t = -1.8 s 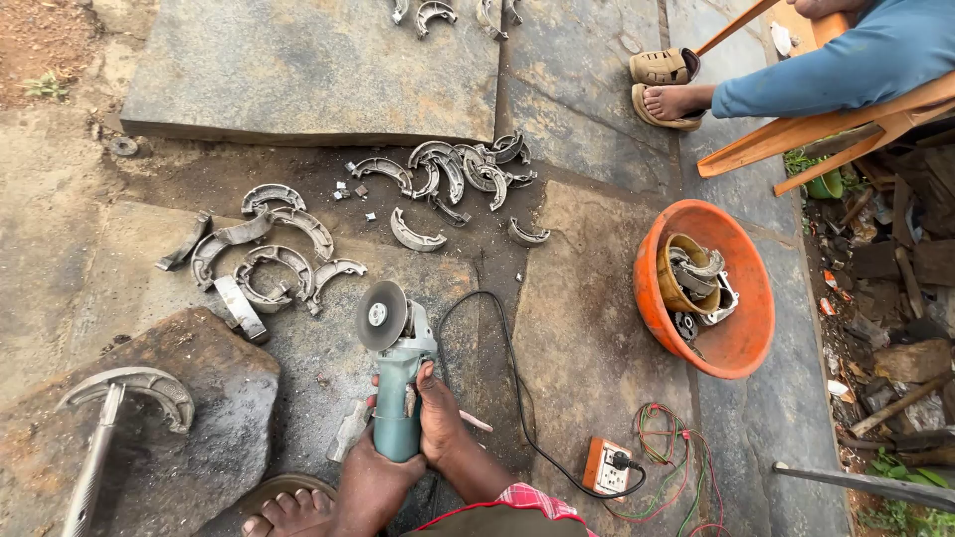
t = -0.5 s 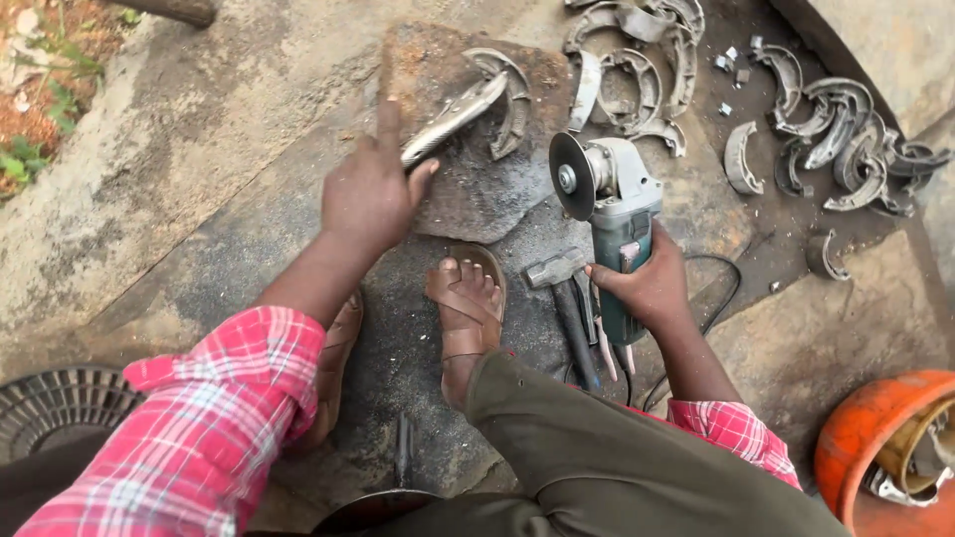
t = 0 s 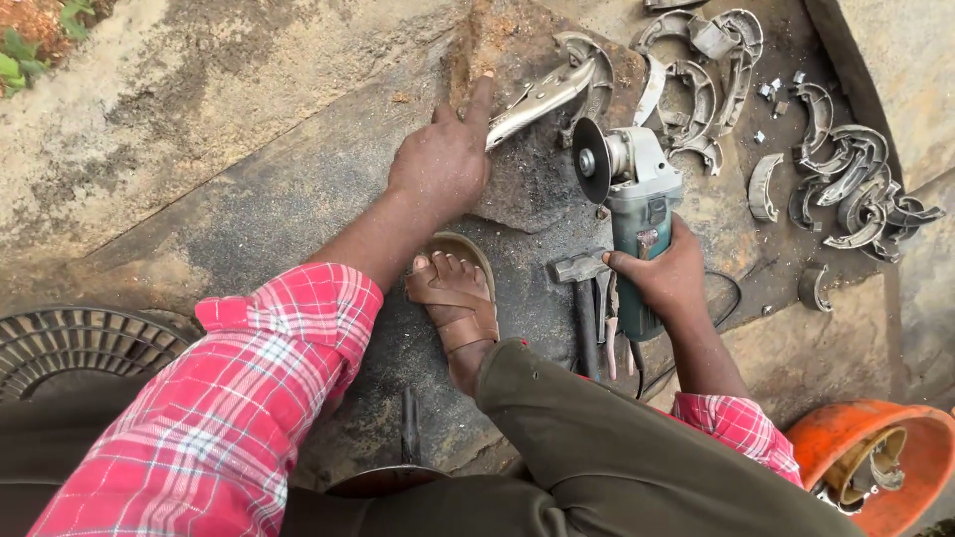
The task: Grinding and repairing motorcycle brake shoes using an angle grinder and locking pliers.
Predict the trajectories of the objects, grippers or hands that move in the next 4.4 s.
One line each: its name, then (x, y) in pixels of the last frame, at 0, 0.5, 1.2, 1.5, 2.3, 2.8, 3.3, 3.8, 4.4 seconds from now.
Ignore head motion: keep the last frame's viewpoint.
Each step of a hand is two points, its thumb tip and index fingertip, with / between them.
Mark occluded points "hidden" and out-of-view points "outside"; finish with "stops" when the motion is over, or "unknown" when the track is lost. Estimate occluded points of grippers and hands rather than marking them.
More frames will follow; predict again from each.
teal angle grinder: (642, 221) (644, 198) (645, 194) (645, 192) (644, 192) (644, 192) (642, 193) (642, 191) (685, 233)
silver locking pliers: (530, 107) (536, 102) (538, 99) (541, 98) (538, 93) (538, 91) (538, 93) (536, 89) (554, 55)
curved grey brake shoe: (600, 69) (608, 51) (613, 52) (613, 50) (615, 55) (614, 57) (615, 59) (615, 54) (631, 13)
left hand: (478, 155)/(476, 71) (494, 155)/(439, 63) (490, 149)/(444, 71) (479, 145)/(442, 71) (475, 150)/(439, 68) (473, 145)/(433, 61) (475, 143)/(435, 64) (472, 145)/(430, 63) (521, 101)/(481, 14)
right hand: (608, 258)/(638, 226) (612, 246)/(641, 218) (612, 242)/(641, 211) (612, 241)/(643, 209) (612, 236)/(643, 206) (611, 238)/(643, 207) (609, 238)/(642, 205) (608, 236)/(640, 203) (641, 257)/(660, 243)

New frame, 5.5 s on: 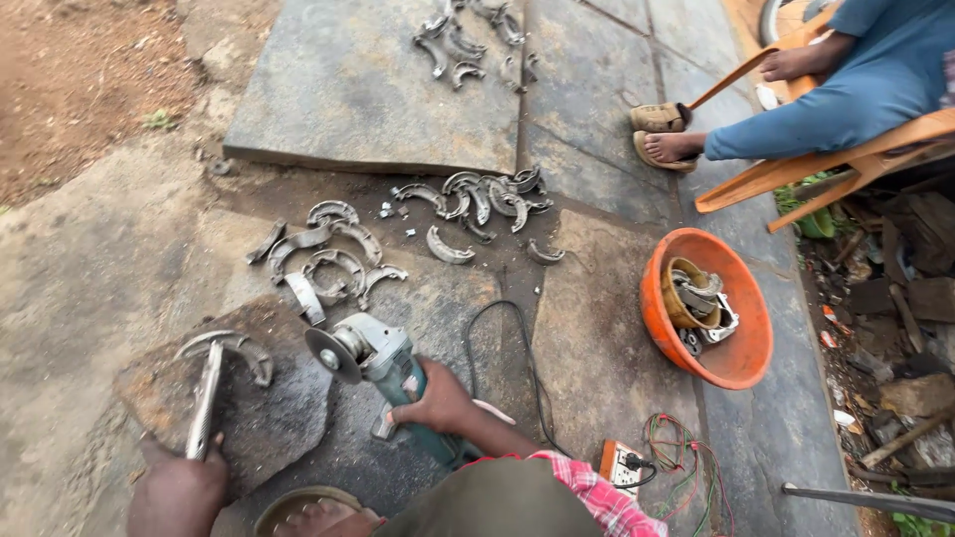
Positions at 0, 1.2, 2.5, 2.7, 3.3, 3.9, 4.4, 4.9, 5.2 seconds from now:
teal angle grinder: (400, 379) (359, 358) (360, 353) (356, 352) (346, 350) (343, 349) (340, 349) stops
silver locking pliers: (203, 406) (201, 391) (202, 393) (201, 390) (202, 386) (198, 384) (197, 379) stops
curved grey brake shoe: (234, 342) (218, 324) (212, 330) (210, 327) (208, 325) stops
left hand: (214, 448)/(132, 446) (204, 451)/(115, 438) (201, 457)/(117, 447) (202, 457)/(119, 446) (204, 452)/(119, 445) (204, 442)/(111, 442) stops
right hand: (392, 420)/(399, 376) (365, 400)/(366, 354) (369, 395)/(365, 353) (364, 394)/(362, 355) (353, 391)/(353, 353) stops

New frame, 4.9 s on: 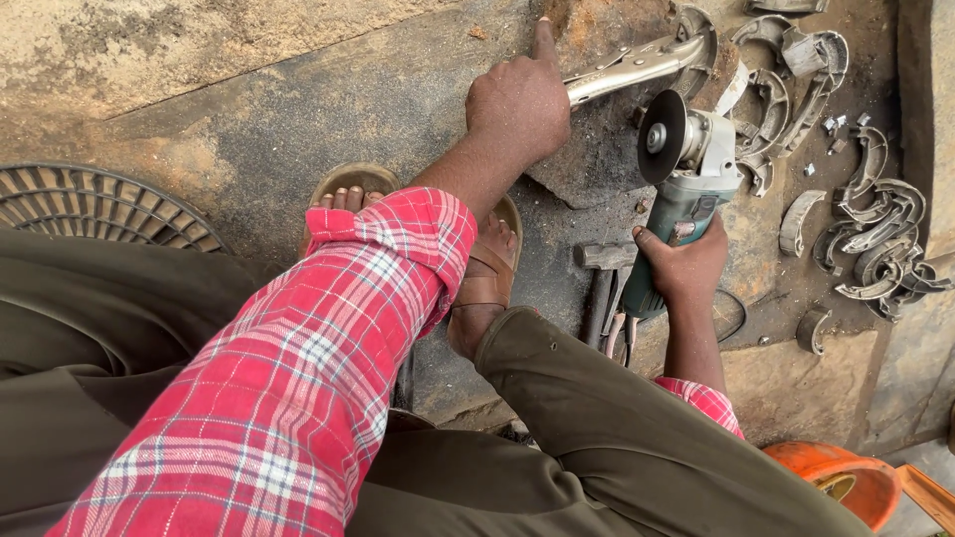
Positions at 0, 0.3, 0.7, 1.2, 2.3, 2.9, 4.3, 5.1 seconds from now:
right hand: (639, 231)/(678, 209) (642, 230)/(680, 210) (640, 229)/(682, 208) (643, 228)/(680, 210) (643, 227)/(684, 210) (640, 229)/(678, 208) (642, 218)/(683, 192) (641, 211)/(682, 185)

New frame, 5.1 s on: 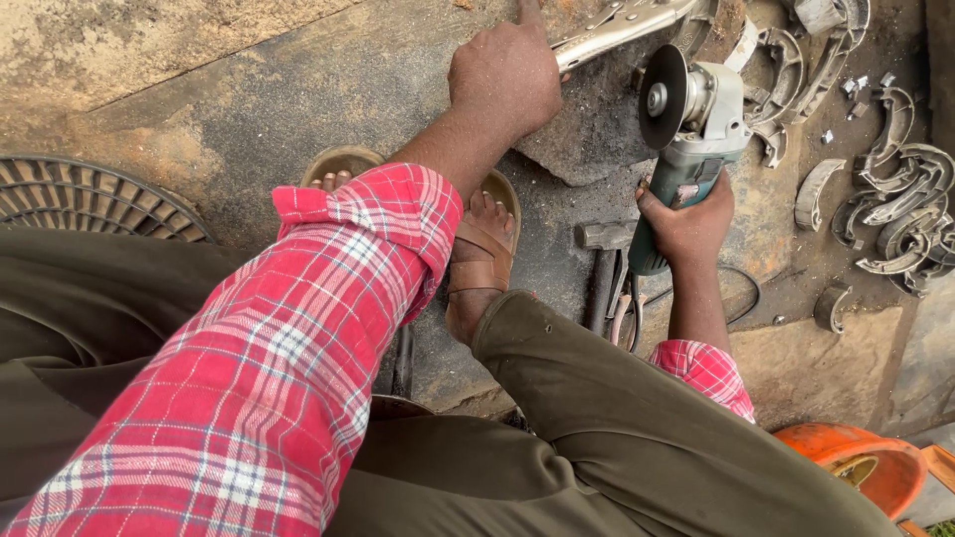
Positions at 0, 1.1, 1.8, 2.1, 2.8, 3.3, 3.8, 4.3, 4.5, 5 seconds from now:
left hand: (547, 85)/(512, 1) (551, 78)/(513, 15) (551, 78)/(512, 23) (554, 78)/(512, 25) (555, 77)/(513, 27) (553, 81)/(512, 23) (556, 80)/(514, 27) stops

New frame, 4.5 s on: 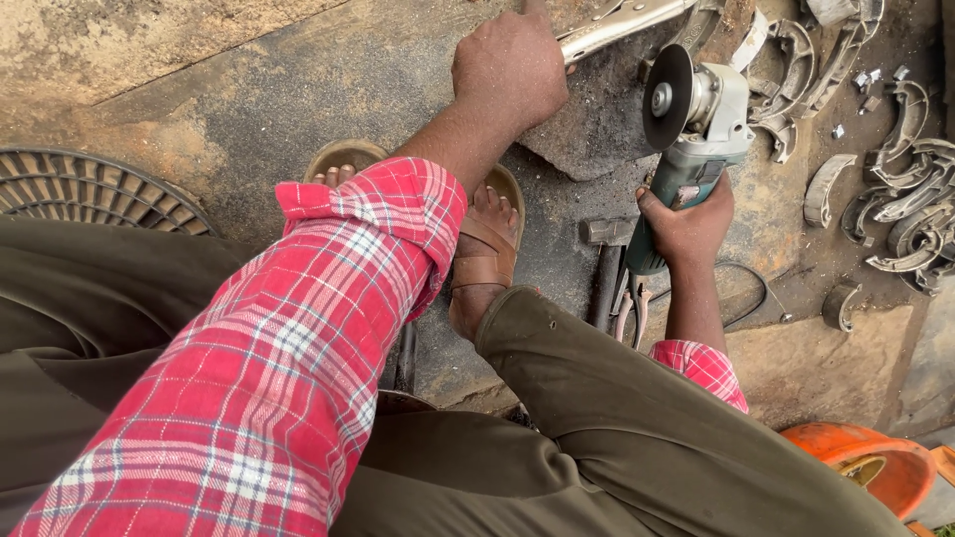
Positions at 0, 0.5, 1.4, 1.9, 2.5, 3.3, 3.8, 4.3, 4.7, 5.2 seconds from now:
teal angle grinder: (692, 163) (692, 162) (693, 159) (695, 153) (794, 213) (795, 286) (807, 287) outside stops
curved grey brake shoe: (707, 13) (702, 17) (693, 24) (693, 21) outside (700, 7) (710, 7) (701, 8) outside (722, 17)
left hand: (558, 73)/(516, 15) (549, 69)/(515, 20) (559, 68)/(520, 32) (553, 76)/(523, 28) (561, 76)/outside (583, 75)/outside (578, 98)/(533, 3) (573, 91)/(537, 21) (577, 99)/(531, 16) (601, 106)/(526, 70)
right hand: (641, 192)/(686, 167) (642, 194)/(684, 169) (643, 191)/(691, 165) (643, 187)/(687, 158) (740, 221)/(693, 204) (678, 270)/(674, 266) (685, 281)/(687, 281) (758, 206)/(783, 192) (724, 16)/outside (772, 140)/(786, 119)

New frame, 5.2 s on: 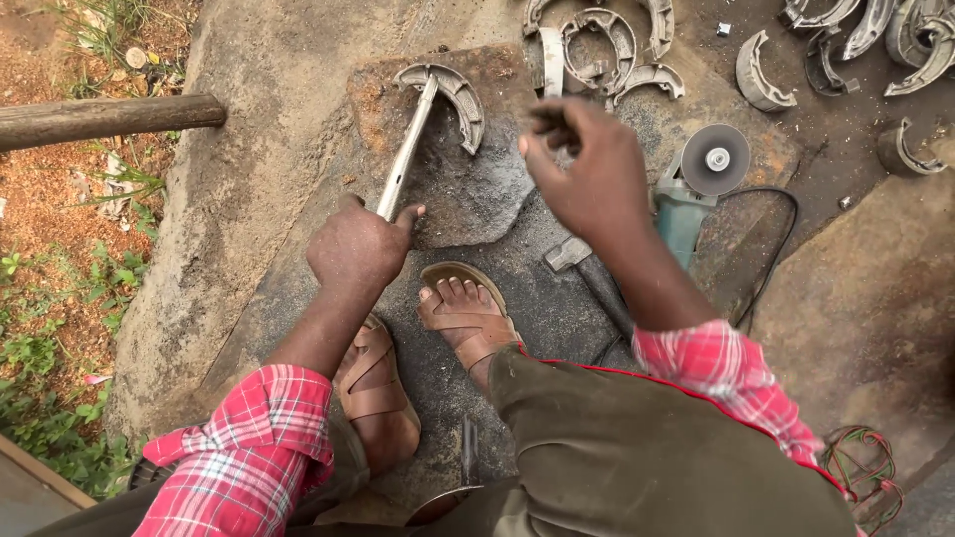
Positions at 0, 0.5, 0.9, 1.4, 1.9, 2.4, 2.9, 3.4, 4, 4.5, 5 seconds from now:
silver locking pliers: (404, 154) (401, 161) (370, 242) (369, 279) (383, 234) (397, 241) (418, 218) (472, 210) (554, 210) (446, 250) (445, 245)
brake shoe with pale outer face: (552, 61) (552, 61) (552, 61) (552, 61) (552, 61) (608, 47) (403, 230) (406, 275) (333, 210) (339, 168) (379, 172)
left hand: (421, 210)/(362, 229) (392, 231)/(357, 216) (372, 304)/(358, 321) (376, 336)/(358, 356) (387, 303)/(375, 313) (407, 302)/(383, 308) (425, 288)/(400, 245) (389, 250)/(430, 296) (352, 230)/(368, 212) (331, 217)/(331, 181) (352, 216)/(352, 174)
right hand: (531, 147)/(536, 119) (531, 191)/(536, 169) (475, 112)/(478, 83) (614, 126)/(662, 65) (582, 92)/(586, 85) (607, 92)/(615, 74) (422, 283)/(426, 244) (507, 292)/(458, 236) (617, 211)/(550, 235) (466, 332)/(398, 248) (465, 303)/(449, 285)

